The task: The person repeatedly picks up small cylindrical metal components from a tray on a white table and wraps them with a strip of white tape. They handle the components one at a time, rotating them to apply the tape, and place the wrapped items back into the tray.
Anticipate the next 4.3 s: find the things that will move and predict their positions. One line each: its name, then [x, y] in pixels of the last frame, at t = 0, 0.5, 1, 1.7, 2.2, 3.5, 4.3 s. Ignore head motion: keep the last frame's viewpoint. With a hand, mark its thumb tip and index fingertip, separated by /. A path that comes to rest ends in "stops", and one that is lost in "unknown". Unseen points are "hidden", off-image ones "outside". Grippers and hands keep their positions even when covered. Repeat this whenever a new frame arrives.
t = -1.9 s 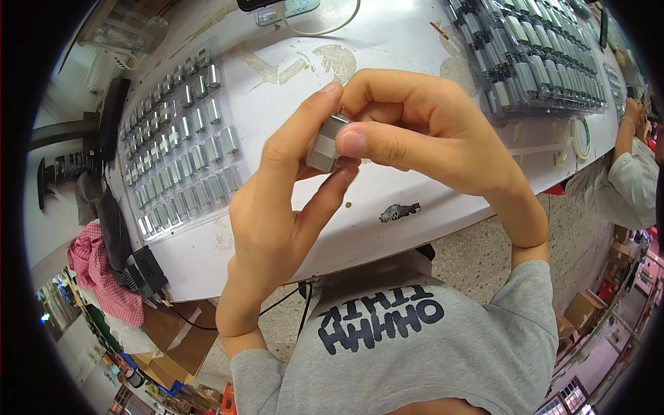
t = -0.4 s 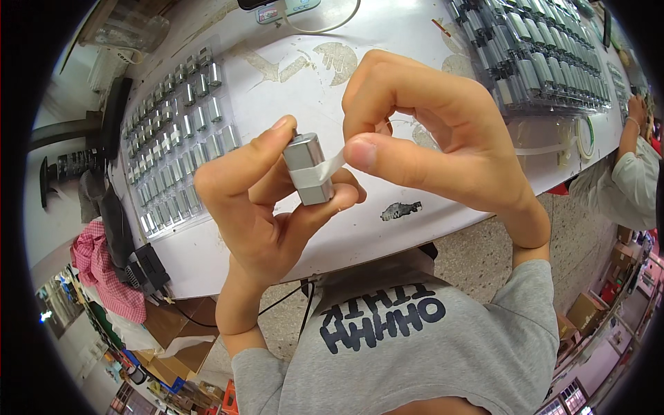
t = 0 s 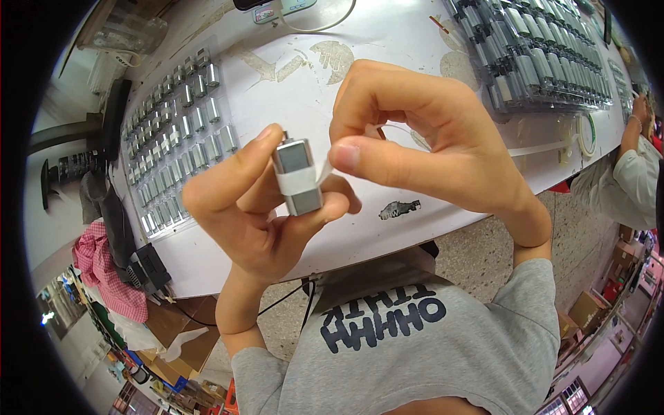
small silver metal motor: [297, 177] [306, 165] [296, 127] [295, 124] [294, 126] [300, 121] [306, 131]
strip of white tape: [323, 173] [325, 161] [320, 137] [317, 125] [316, 128] [311, 148] [318, 151]
left hand: [348, 204]/[257, 117] [342, 227]/[249, 127] [300, 143]/[291, 109] [285, 135]/[303, 118] [281, 139]/[301, 111] [311, 142]/[295, 89] [312, 146]/[296, 106]
right hand: [350, 163]/[359, 161] [341, 145]/[342, 139] [348, 137]/[349, 130] [348, 119]/[360, 116] [345, 123]/[355, 118] [337, 153]/[336, 144] [347, 153]/[348, 148]

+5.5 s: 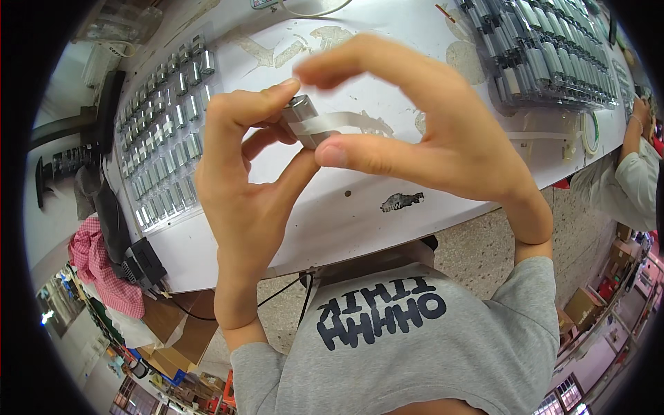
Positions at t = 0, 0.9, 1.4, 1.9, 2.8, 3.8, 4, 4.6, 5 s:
small silver metal motor: [307, 121] [304, 119] [308, 119] [308, 126] [314, 162] [312, 122] [309, 123] [305, 121] [303, 118]
strip of white tape: [334, 121] [357, 124] [315, 131] [319, 125] [312, 166] [323, 128] [318, 143] [327, 125] [321, 126]
left hand: [327, 140]/[290, 87] [312, 141]/[293, 96] [312, 139]/[296, 92] [314, 148]/[294, 101] [365, 195]/[297, 109] [326, 143]/[295, 86] [315, 141]/[293, 88] [307, 136]/[290, 85] [302, 139]/[291, 88]
right hand: [331, 131]/[329, 78] [338, 147]/[341, 132] [345, 138]/[350, 131] [348, 122]/[353, 114] [329, 161]/[316, 157] [349, 144]/[363, 135] [342, 156]/[357, 147] [365, 137]/[379, 134] [357, 137]/[372, 138]

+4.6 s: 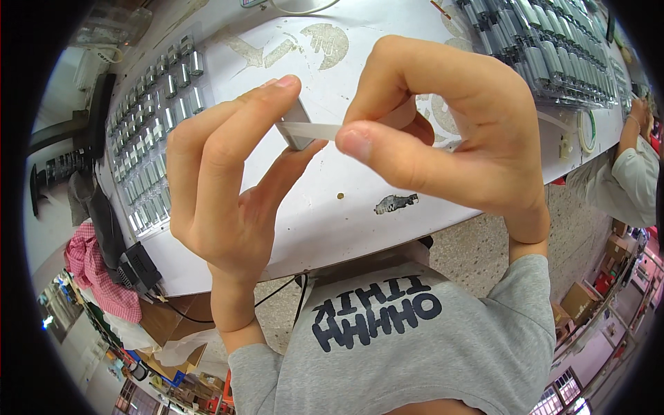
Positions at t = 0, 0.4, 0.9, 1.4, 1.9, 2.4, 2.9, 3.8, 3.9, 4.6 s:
small silver metal motor: [295, 124] [292, 121] [291, 128] [289, 162] [296, 183] [288, 175] [313, 132] [312, 175] [313, 177] [320, 137]
strip of white tape: [316, 131] [310, 131] [317, 118] [315, 146] [310, 181] [288, 179] [381, 115] [317, 172] [317, 174] [386, 109]
left hand: [297, 140]/[277, 88] [292, 142]/[279, 90] [307, 151]/[274, 94] [342, 199]/[254, 108] [352, 262]/[256, 131] [309, 281]/[234, 77] [341, 163]/[300, 75] [353, 252]/[278, 120] [353, 264]/[277, 121] [337, 175]/[288, 93]
right hand: [357, 143]/[372, 139] [348, 142]/[365, 143] [355, 111]/[370, 113] [355, 138]/[372, 138] [333, 169]/[349, 168] [317, 166]/[286, 155] [325, 140]/[329, 128] [351, 151]/[359, 149] [348, 157]/[355, 155] [330, 136]/[351, 136]

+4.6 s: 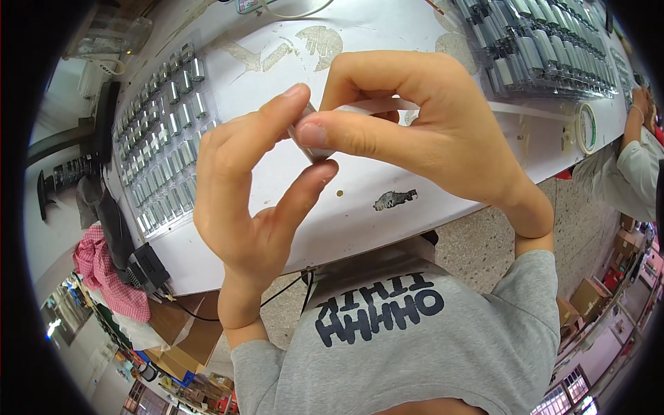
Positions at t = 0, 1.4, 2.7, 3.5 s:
small silver metal motor: [311, 135] [302, 127] [269, 107] [265, 98]
strip of white tape: [373, 106] [375, 112] [361, 148] hidden
left hand: [329, 171]/[279, 96] [318, 171]/[265, 86] [259, 99]/[310, 82] [246, 118]/[257, 91]
right hand: [320, 134]/[342, 133] [335, 135]/[346, 127] [368, 124]/[361, 117] [384, 45]/[383, 49]

